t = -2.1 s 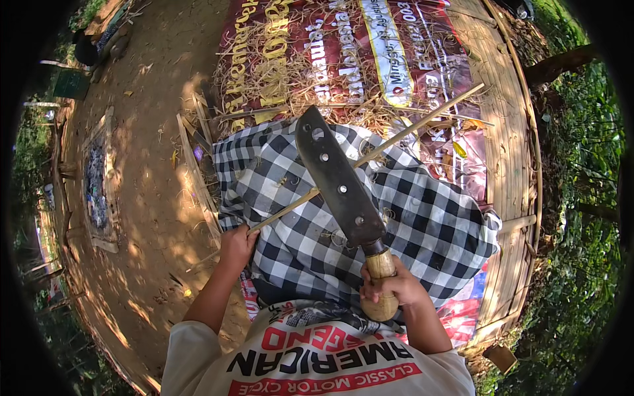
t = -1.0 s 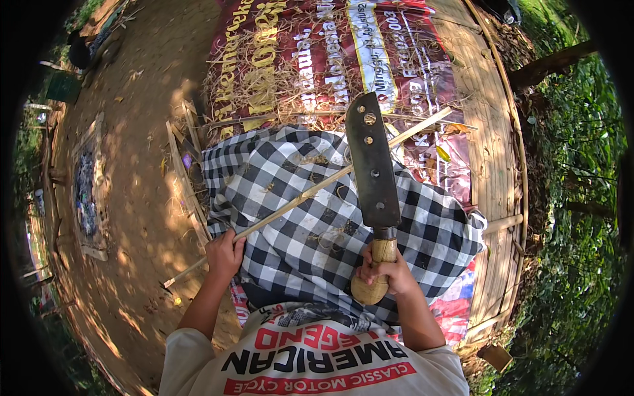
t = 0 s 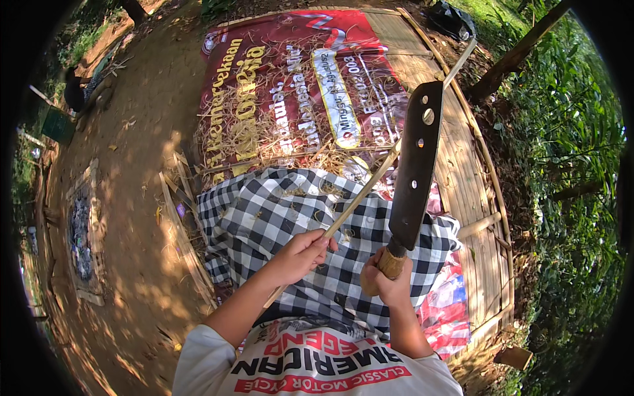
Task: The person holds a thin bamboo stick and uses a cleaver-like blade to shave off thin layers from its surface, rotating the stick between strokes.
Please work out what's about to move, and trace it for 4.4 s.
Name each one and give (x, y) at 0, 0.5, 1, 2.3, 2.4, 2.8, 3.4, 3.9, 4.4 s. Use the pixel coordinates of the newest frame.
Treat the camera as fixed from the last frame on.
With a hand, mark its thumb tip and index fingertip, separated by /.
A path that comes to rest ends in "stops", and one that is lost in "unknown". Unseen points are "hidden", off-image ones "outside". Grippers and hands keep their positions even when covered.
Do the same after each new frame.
cleaver with wooden handle: (411, 188) (448, 177) (444, 167) (464, 156) (464, 154) (453, 154) (421, 133) (425, 147) (455, 161)
thin bamboo stick: (369, 186) (393, 221) (379, 234) (364, 224) (362, 223) (358, 217) (354, 217) (244, 100) (160, 69)
left hand: (328, 238)/(335, 250) (340, 274)/(345, 269) (290, 317)/(280, 312) (242, 293)/(227, 292) (244, 289)/(231, 291) (239, 288)/(226, 278) (333, 247)/(331, 260) (241, 126)/(244, 146) (186, 58)/(211, 63)
right hand: (368, 269)/(374, 261) (374, 238)/(383, 233) (388, 223)/(393, 221) (418, 190)/(424, 192) (417, 190)/(423, 191) (405, 189)/(412, 189) (373, 177)/(384, 177) (384, 203)/(390, 195) (398, 235)/(406, 222)

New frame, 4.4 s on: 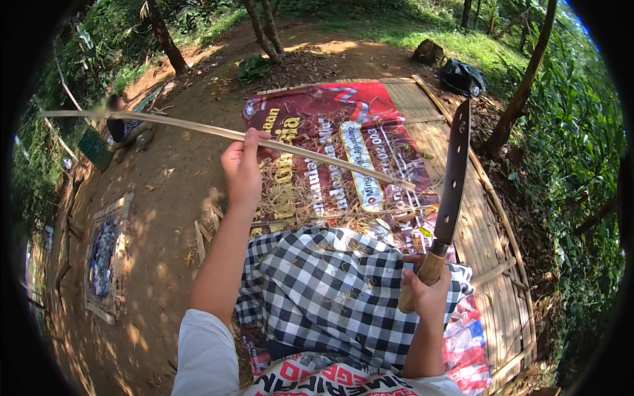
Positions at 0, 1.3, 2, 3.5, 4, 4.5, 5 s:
cleaver with wooden handle: (448, 208) (467, 239) (469, 231) (480, 250) (471, 226) (352, 226) (316, 262)
thin bamboo stick: (230, 134) (358, 262) (357, 268) (357, 277) (369, 270) (350, 223) (347, 220)
left hand: (250, 130)/(267, 136) (393, 292)/(396, 277) (254, 294)/(249, 287) (237, 251)/(234, 255) (264, 304)/(251, 313) (264, 304)/(257, 319) (269, 307)/(260, 320)
right hand: (406, 272)/(412, 261) (439, 257)/(442, 248) (448, 248)/(449, 240) (464, 258)/(461, 250) (447, 255)/(449, 243) (377, 280)/(384, 270) (337, 290)/(348, 271)

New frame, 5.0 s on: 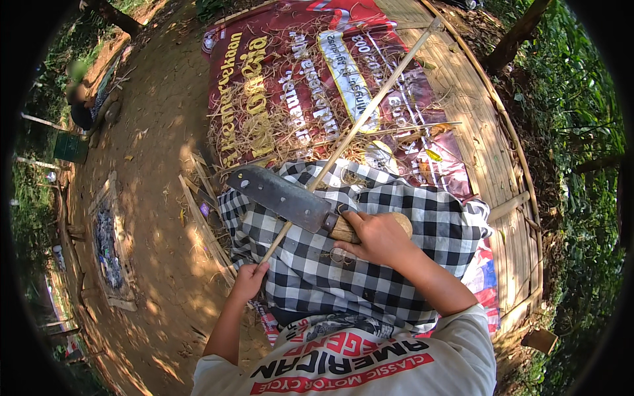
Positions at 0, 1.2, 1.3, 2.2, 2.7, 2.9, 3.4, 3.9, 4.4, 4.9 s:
cleaver with wooden handle: (309, 211) (331, 199) (326, 201) (320, 209) (328, 191) (320, 199) (313, 203) (330, 181) (349, 176) (361, 171)
thin bamboo stick: (343, 146) (349, 150) (350, 150) (351, 156) (350, 149) (350, 154) (354, 154) (357, 157) (359, 160) (361, 161)
right hand: (339, 245)/(351, 218) (357, 234)/(376, 216) (354, 236)/(373, 218) (351, 236)/(370, 217) (355, 229)/(372, 211) (349, 232)/(366, 212) (345, 236)/(362, 216) (355, 221)/(373, 206) (369, 210)/(388, 198) (382, 208)/(401, 196)

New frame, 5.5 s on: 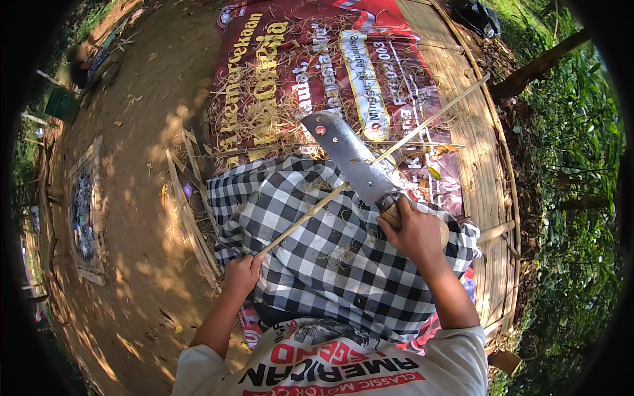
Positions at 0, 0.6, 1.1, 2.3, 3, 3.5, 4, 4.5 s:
cleaver with wooden handle: (368, 178) (374, 173) (380, 167) (386, 182) (360, 200) (367, 185) (372, 180) (376, 178)
thin bamboo stick: (368, 168) (371, 170) (372, 167) (370, 165) (363, 156) (364, 157) (369, 157) (371, 158)
right hand: (383, 221)/(403, 211) (389, 215)/(409, 206) (394, 206)/(413, 198) (396, 234)/(416, 224) (386, 239)/(407, 227) (388, 228)/(408, 213) (394, 222)/(413, 207) (399, 221)/(418, 205)

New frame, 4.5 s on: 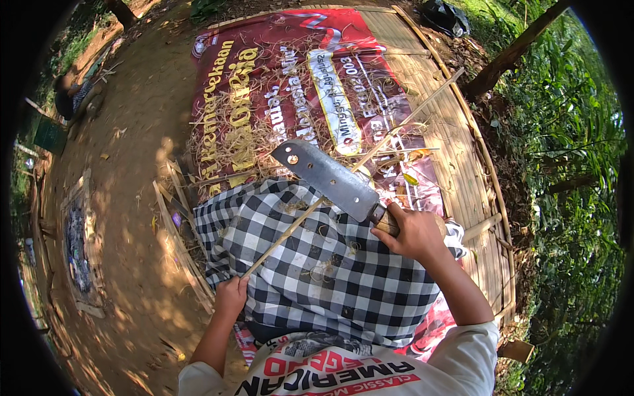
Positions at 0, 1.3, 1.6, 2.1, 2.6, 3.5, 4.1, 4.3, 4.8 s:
cleaver with wooden handle: (350, 193) (439, 137) (410, 152) (458, 138) (359, 165) (408, 137) (417, 137) (360, 155) (322, 212)
thin bamboo stick: (347, 174) (361, 181) (355, 173) (352, 154) (339, 147) (323, 146) (323, 156) (322, 153) (337, 171)
right hand: (376, 232)/(394, 215) (448, 175)/(464, 176) (434, 191)/(450, 181) (457, 187)/(462, 189) (375, 210)/(391, 198) (405, 181)/(413, 183) (404, 194)/(415, 186) (376, 214)/(390, 198) (353, 241)/(367, 223)

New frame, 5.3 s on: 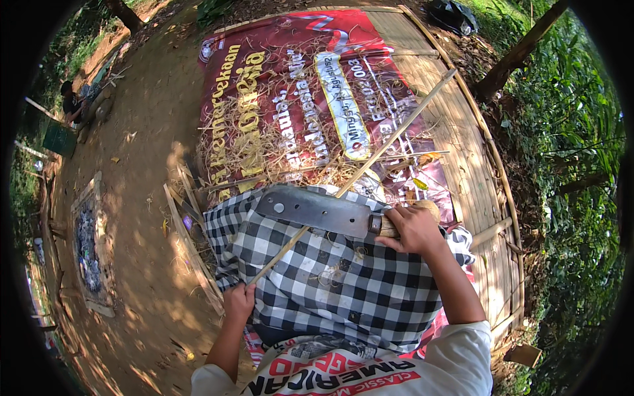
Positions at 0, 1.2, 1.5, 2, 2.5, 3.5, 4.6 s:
cleaver with wooden handle: (342, 217) (341, 204) (366, 190) (389, 186) (328, 226) (372, 165) (422, 144)
thin bamboo stick: (353, 179) (352, 179) (359, 187) (362, 190) (358, 185) (356, 178) (345, 161)
right hand: (376, 239)/(392, 214) (374, 228)/(392, 207) (401, 215)/(417, 193) (422, 212)/(440, 192) (366, 242)/(382, 219) (402, 202)/(423, 187) (436, 193)/(450, 188)

